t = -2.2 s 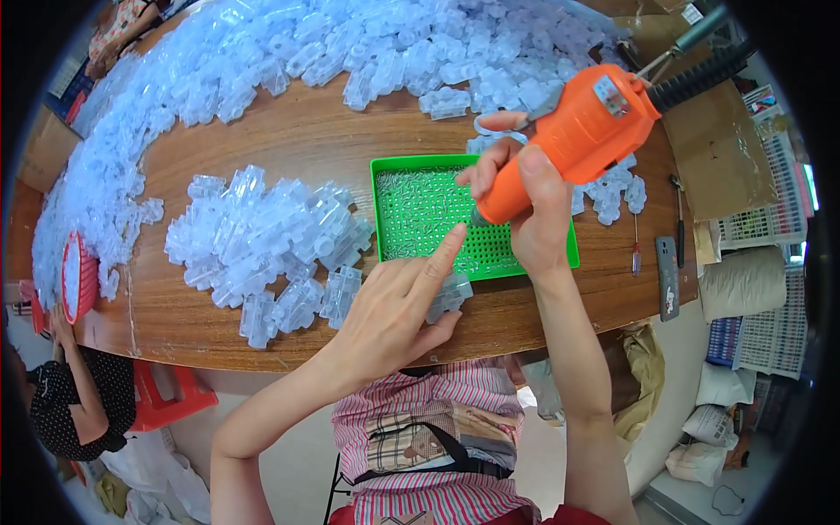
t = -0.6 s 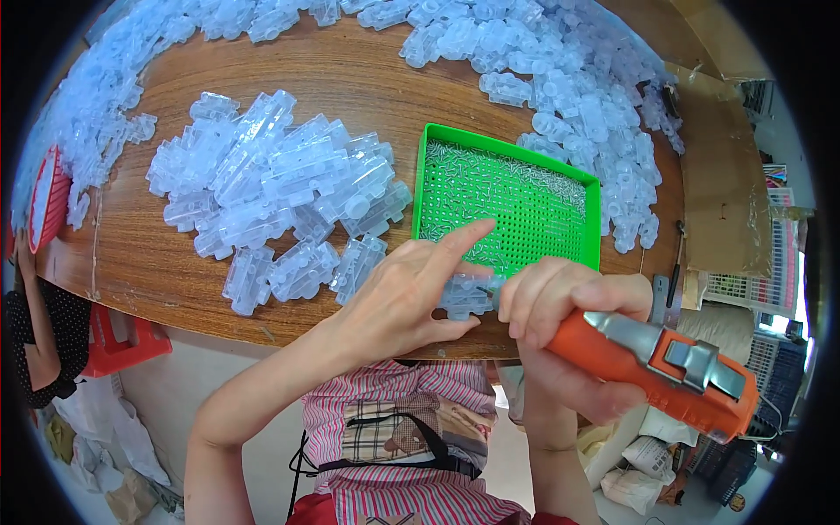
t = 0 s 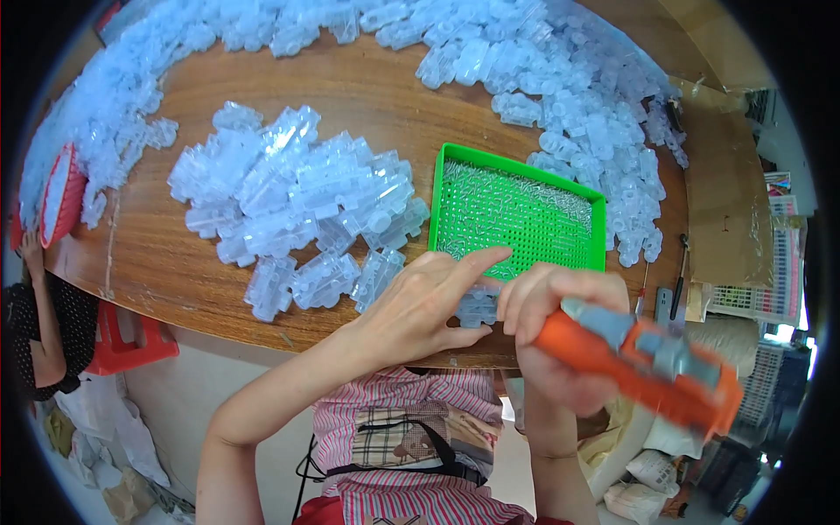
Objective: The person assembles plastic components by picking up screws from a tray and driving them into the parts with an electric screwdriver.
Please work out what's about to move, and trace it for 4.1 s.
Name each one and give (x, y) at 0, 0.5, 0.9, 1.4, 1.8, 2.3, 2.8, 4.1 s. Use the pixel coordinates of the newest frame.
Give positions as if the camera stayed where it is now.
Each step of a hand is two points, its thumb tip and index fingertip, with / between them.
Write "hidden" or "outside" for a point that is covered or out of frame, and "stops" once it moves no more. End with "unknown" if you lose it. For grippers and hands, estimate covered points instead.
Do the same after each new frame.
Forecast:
orange electric screwdriver: (627, 357) (677, 222) (677, 222) (677, 222) (677, 222) (672, 203) (672, 208) (665, 108)
translucent plastic housing: (475, 307) (501, 320) (522, 335) (522, 329) (223, 147) hidden hidden hidden
left hand: (482, 335)/(505, 251) (487, 385)/(492, 241) (491, 388)/(525, 298) (496, 375)/(506, 289) (248, 181)/(203, 139) (329, 61)/(324, 41) (292, 100)/(291, 95) (527, 123)/(521, 90)
right hand: (620, 400)/(570, 258) (565, 332)/(658, 270) (506, 388)/(566, 290) (515, 380)/(546, 298) (629, 226)/(679, 198) (618, 194)/(618, 178) (616, 218)/(633, 183) (713, 175)/(715, 155)

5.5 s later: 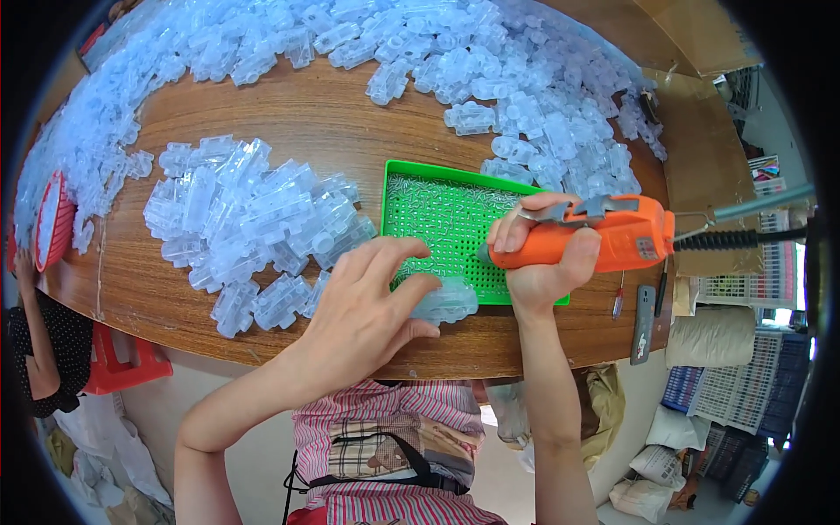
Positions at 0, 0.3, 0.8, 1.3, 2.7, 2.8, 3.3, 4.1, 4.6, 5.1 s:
orange electric screwdriver: (584, 236) (585, 241) (581, 246) (605, 403) (609, 193) (608, 190) (608, 190) (615, 111) (602, 233) (581, 245)
translucent plastic housing: (442, 302) (440, 314) (440, 315) (444, 314) (218, 166) (218, 166) hidden hidden hidden hidden
translucent plastic housing: hidden hidden hidden hidden hidden hidden (573, 158) (407, 323) (438, 316) (435, 314)
left hand: (431, 326)/(433, 275) (434, 343)/(433, 300) (433, 340)/(433, 302) (436, 338)/(437, 300) (216, 194)/(197, 166) (221, 190)/(201, 161) (346, 244)/(357, 181) (419, 360)/(444, 303) (448, 353)/(469, 256) (435, 337)/(442, 240)
right hand: (598, 236)/(526, 201) (605, 246)/(528, 203) (602, 260)/(522, 212) (620, 490)/(567, 368) (554, 160)/(551, 149) (538, 153)/(541, 143) (598, 169)/(583, 164) (628, 142)/(652, 118) (572, 224)/(519, 191) (566, 248)/(514, 200)

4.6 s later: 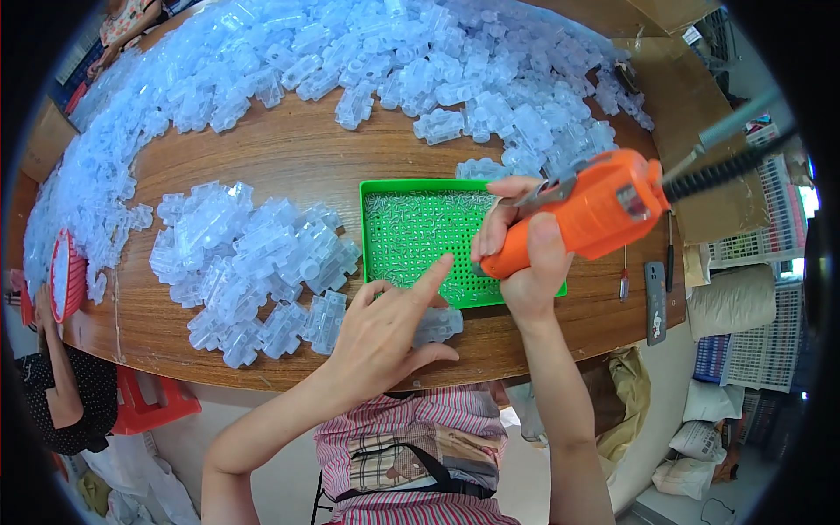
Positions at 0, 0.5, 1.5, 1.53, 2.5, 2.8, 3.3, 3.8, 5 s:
orange electric screwdriver: (577, 217) (559, 233) (567, 369) (566, 374) (589, 181) (565, 127) (565, 127) (565, 127) (557, 203)
translucent plastic housing: (440, 126) (440, 126) (440, 126) (440, 126) (440, 126) (440, 126) (483, 129) (508, 286) (423, 315)
left hand: (448, 360)/(450, 262) (433, 346)/(423, 251) (436, 341)/(430, 262) (437, 341)/(430, 262) (227, 288)/(194, 236) (234, 286)/(201, 224) (304, 282)/(303, 203) (496, 318)/(518, 231) (439, 343)/(412, 249)
right hand: (537, 214)/(487, 190) (536, 239)/(484, 200) (546, 446)/(474, 321) (539, 449)/(473, 325) (673, 218)/(564, 134) (500, 121)/(495, 115) (492, 115)/(497, 120) (521, 247)/(514, 268) (518, 212)/(469, 187)

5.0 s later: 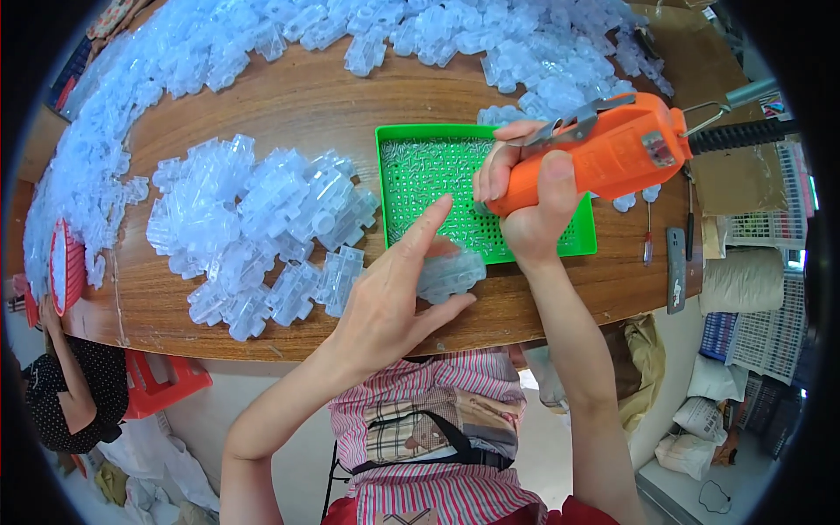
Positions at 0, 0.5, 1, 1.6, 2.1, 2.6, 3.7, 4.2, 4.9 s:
orange electric screwdriver: (588, 157) (603, 182) (620, 360) (652, 251) (639, 197) (605, 196) (605, 359) (490, 383) (668, 183)
translucent plastic housing: (449, 273) (448, 282) (453, 287) (459, 285) (453, 283) (453, 284) (452, 284) (451, 286) (265, 217)
left hand: (464, 304)/(438, 199) (459, 306)/(439, 209) (463, 302)/(455, 218) (468, 309)/(467, 251) (455, 301)/(434, 228) (463, 311)/(456, 225) (466, 306)/(450, 228) (471, 309)/(455, 229) (294, 222)/(240, 165)
right hand: (561, 159)/(499, 132) (575, 192)/(506, 127) (613, 449)/(529, 290) (707, 318)/(586, 163) (668, 208)/(555, 122) (590, 200)/(519, 149) (657, 452)/(582, 283) (524, 445)/(496, 305) (672, 172)/(614, 126)

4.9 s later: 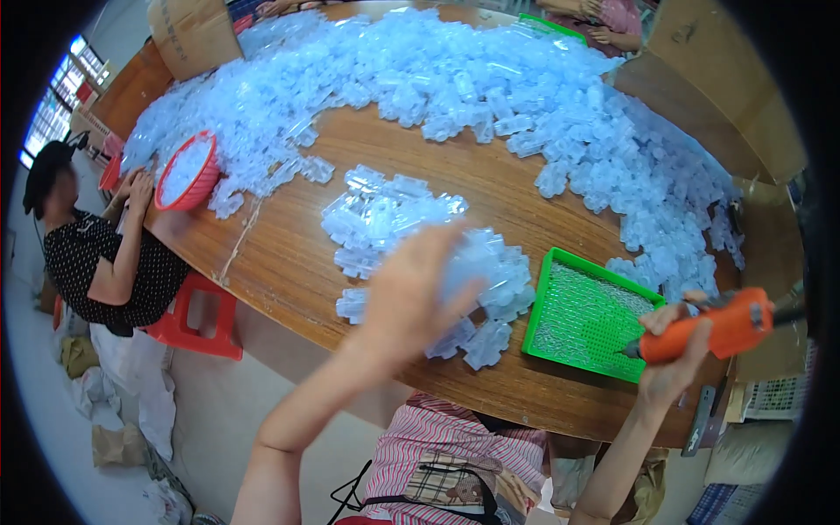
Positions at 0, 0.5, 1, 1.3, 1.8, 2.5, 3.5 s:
orange electric screwdriver: (706, 331) (684, 186) (684, 186) (684, 186) (684, 186) (684, 186) (691, 207)
translucent plastic housing: (615, 263) (615, 263) (603, 263) (589, 247) (589, 293) (574, 355) (557, 373)
left hand: (477, 282)/(466, 224) (517, 291)/(541, 236) (562, 280)/(569, 251) (590, 254)/(575, 229) (578, 300)/(585, 272) (563, 358)/(565, 310) (550, 403)/(569, 355)
right hand: (710, 324)/(686, 290) (650, 271)/(654, 254) (607, 270)/(608, 256) (595, 257)/(599, 243) (706, 295)/(721, 289) (557, 384)/(580, 346) (677, 198)/(678, 177)

